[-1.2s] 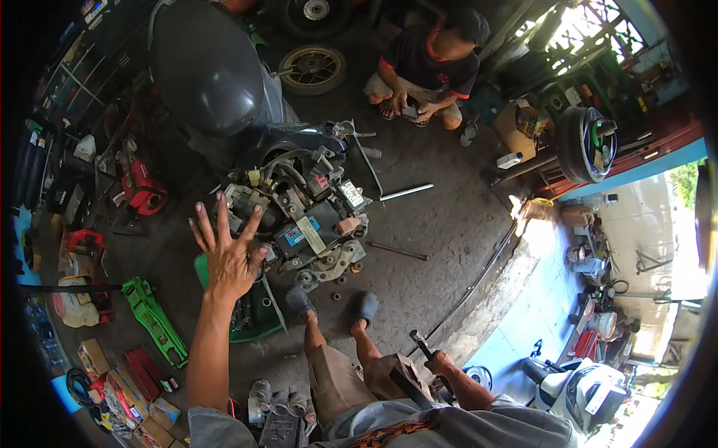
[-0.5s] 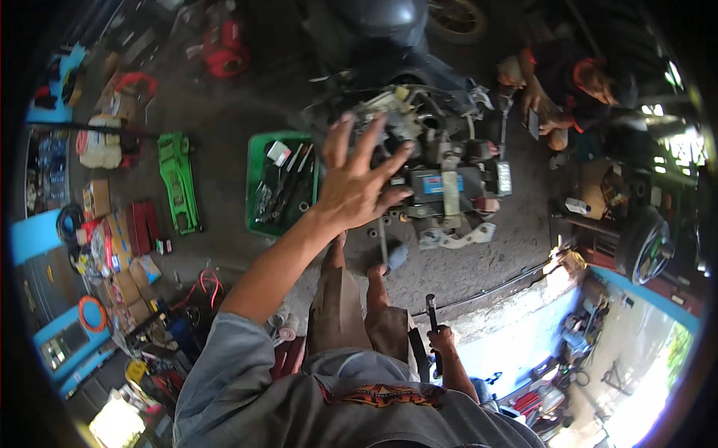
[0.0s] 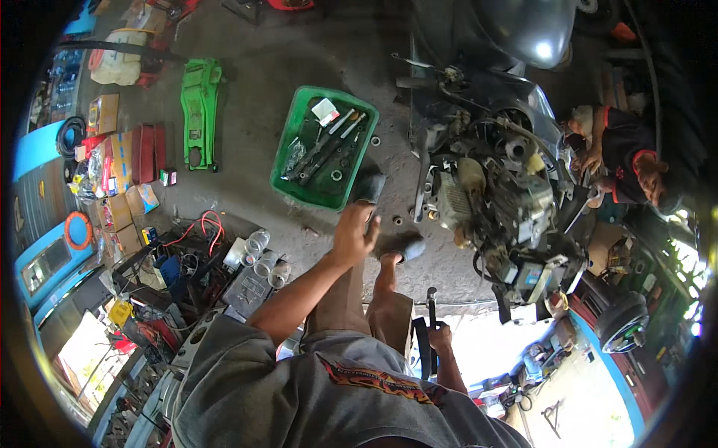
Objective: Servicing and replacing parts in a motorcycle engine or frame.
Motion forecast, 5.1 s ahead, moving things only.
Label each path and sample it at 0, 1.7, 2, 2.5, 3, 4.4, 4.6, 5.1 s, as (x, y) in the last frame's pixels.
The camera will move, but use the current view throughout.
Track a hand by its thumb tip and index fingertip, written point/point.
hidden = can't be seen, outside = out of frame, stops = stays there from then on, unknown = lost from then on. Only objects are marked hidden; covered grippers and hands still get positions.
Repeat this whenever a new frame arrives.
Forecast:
steel hammer: (432, 314) (424, 300) (428, 305) (439, 311) (460, 320) (475, 311) (521, 305) (605, 268)
steel bearing race: hidden hidden (323, 139) (481, 135) (556, 190) (541, 200) stops
left hand: (380, 220)/(377, 208) (381, 180)/(380, 172) (319, 137)/(322, 132) (486, 136)/(488, 107) (556, 177)/(568, 177) (530, 199)/(549, 193) stops
right hand: (427, 327)/(433, 323) (420, 318)/(429, 311) (419, 317)/(430, 310) (432, 323)/(440, 317) (451, 332)/(454, 329) (466, 320)/(465, 323) (508, 319)/(510, 319) (594, 302)/(601, 289)

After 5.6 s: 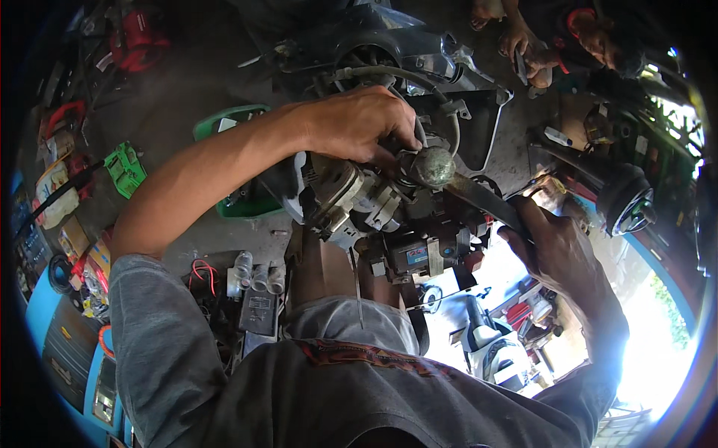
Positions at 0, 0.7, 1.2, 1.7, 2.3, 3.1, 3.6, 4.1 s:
steel hammer: (466, 188) (470, 188) (479, 171) (456, 157) (480, 138) (472, 167) (450, 143) (472, 160)
left hand: (391, 165)/(414, 148) (394, 163)/(413, 144) (459, 261)/(428, 203) (432, 226)/(423, 195) (435, 229)/(421, 209) (441, 235)/(420, 197) (434, 228)/(421, 212) (439, 242)/(420, 202)
right hand: (507, 235)/(516, 208) (512, 231)/(523, 211) (514, 217)/(524, 200) (498, 194)/(508, 172) (494, 187)/(508, 166) (511, 202)/(525, 191) (492, 186)/(508, 165) (507, 203)/(521, 188)

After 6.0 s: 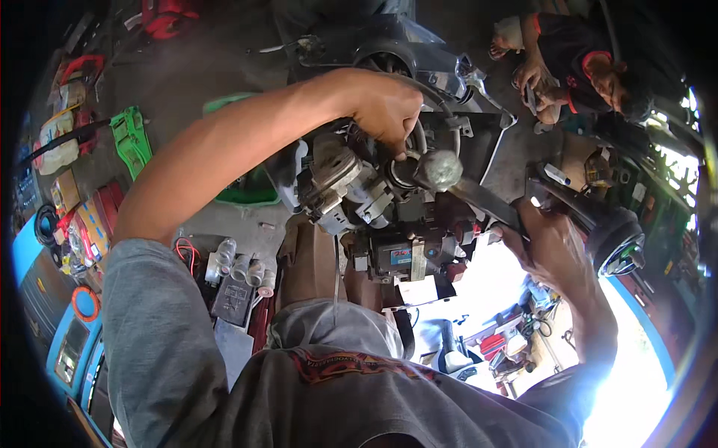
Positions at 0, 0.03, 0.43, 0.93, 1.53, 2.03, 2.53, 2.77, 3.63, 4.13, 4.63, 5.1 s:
steel hammer: (467, 190) (477, 186) (477, 170) (471, 165) (463, 146) (459, 162) (537, 191) (512, 230) (402, 209) (404, 220) stops
long rusty threaded bolt: hidden hidden hidden hidden hidden hidden (441, 193) (441, 193) (441, 193) (435, 187) (481, 234) (526, 295)
thick round metal washer: hidden hidden hidden hidden hidden hidden hidden (383, 172) (383, 172) (378, 173) (423, 202) (414, 274)
left hand: (391, 158)/(386, 142) (391, 156)/(386, 140) (385, 156)/(379, 141) (449, 254)/(409, 213) (417, 231)/(408, 211) (415, 231)/(408, 212) (420, 239)/(414, 199) (410, 228)/(418, 177) (364, 179)/(364, 169) (374, 175)/(374, 165) (406, 192)/(414, 186) (414, 265)/(417, 264)
right hand: (499, 236)/(517, 219) (500, 232)/(518, 216) (499, 214)/(517, 207) (495, 202)/(512, 195) (481, 198)/(503, 185) (490, 206)/(511, 199) (527, 239)/(532, 239) (499, 264)/(507, 253) (404, 223)/(408, 220) (432, 182)/(424, 186) (464, 241)/(461, 237) (550, 304)/(554, 287)

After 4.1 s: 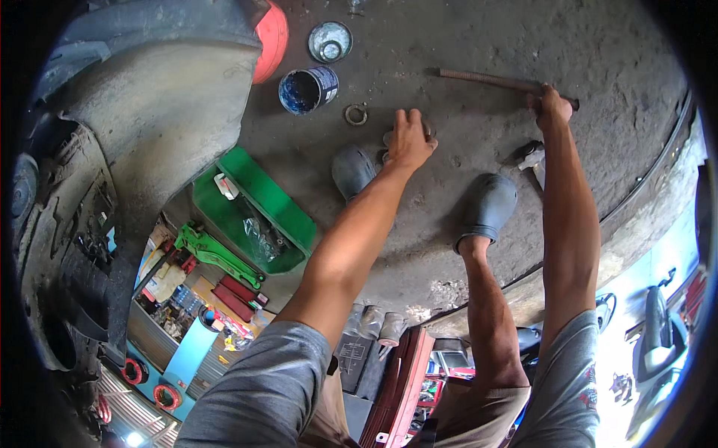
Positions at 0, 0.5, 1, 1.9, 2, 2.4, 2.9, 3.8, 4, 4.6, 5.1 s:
thick round metal washer: (424, 130) (367, 269) outside (93, 394) (79, 393) hidden hidden hidden hidden hidden hidden
left hand: (431, 136)/(418, 118) (309, 230)/(385, 152) outside (107, 391)/(98, 364) (87, 385)/(76, 363) unknown
right hand: (547, 80)/(540, 95) (679, 230)/(670, 214) unknown

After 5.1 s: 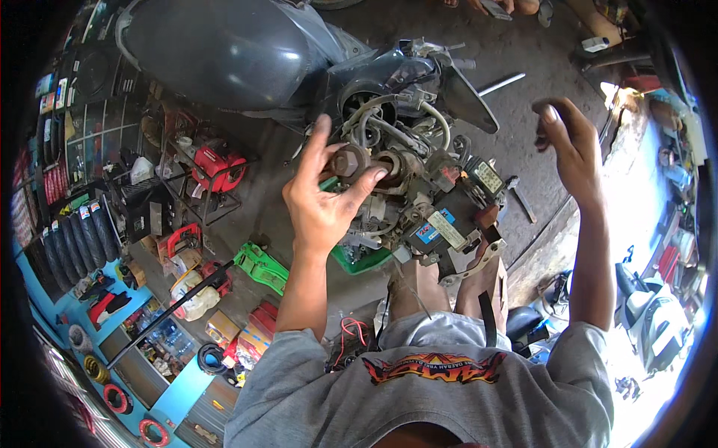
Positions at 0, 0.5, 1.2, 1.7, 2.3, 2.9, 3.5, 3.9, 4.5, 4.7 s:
long rusty threaded bolt: (349, 164) (365, 165) (404, 171) (432, 175) stops
thick round metal washer: (353, 162) (383, 163) hidden hidden hidden hidden hidden hidden hidden hidden
left hand: (379, 173)/(327, 121) (381, 177)/(372, 148) (352, 175)/(350, 143) (265, 340)/(254, 302) (359, 281)/(358, 276) (430, 202)/(421, 196) (419, 183)/(414, 174) (420, 184)/(413, 173) (433, 184)/(424, 176) (427, 186)/(418, 178)
right hand: (544, 109)/(537, 114) (520, 196)/(519, 202) (494, 220)/(501, 221) (464, 192)/(462, 184) (435, 171)/(431, 160) (433, 170)/(428, 158) (436, 151)/(435, 144) (425, 133)/(421, 126) (431, 134)/(429, 128) (435, 130)/(434, 126)

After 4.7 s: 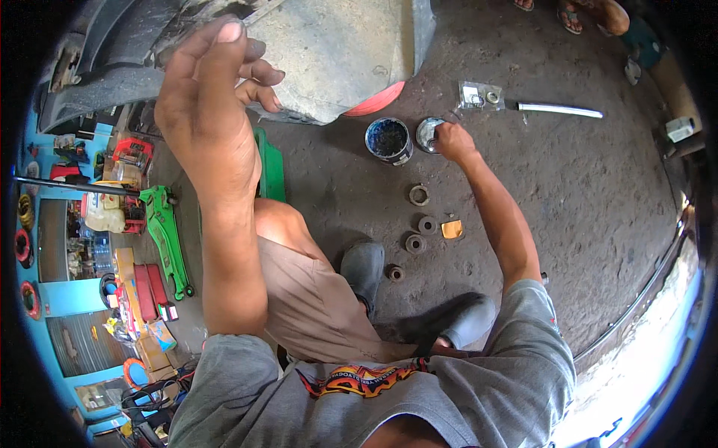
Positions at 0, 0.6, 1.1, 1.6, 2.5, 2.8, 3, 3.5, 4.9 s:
open blue grease can: (388, 140) (388, 138) hidden hidden (599, 195) (592, 211) stops
shiny bearing race: (438, 134) (457, 141) (423, 168) (406, 176) (586, 268) hidden hidden hidden outside
left hand: (228, 37)/(236, 27) (405, 166)/(374, 115) (326, 227)/(300, 202) (321, 311)/(310, 285) (582, 216)/(604, 158) (559, 202)/(566, 154) (450, 138)/(427, 116) (445, 151)/(413, 114) (271, 18)/outside
right hand: (436, 140)/(439, 134) (463, 140)/(469, 134) (421, 173)/(427, 160) (409, 177)/(408, 165) (574, 274)/(575, 271) (514, 298)/(510, 294) (508, 284)/(506, 280) (492, 280)/(491, 273) outside

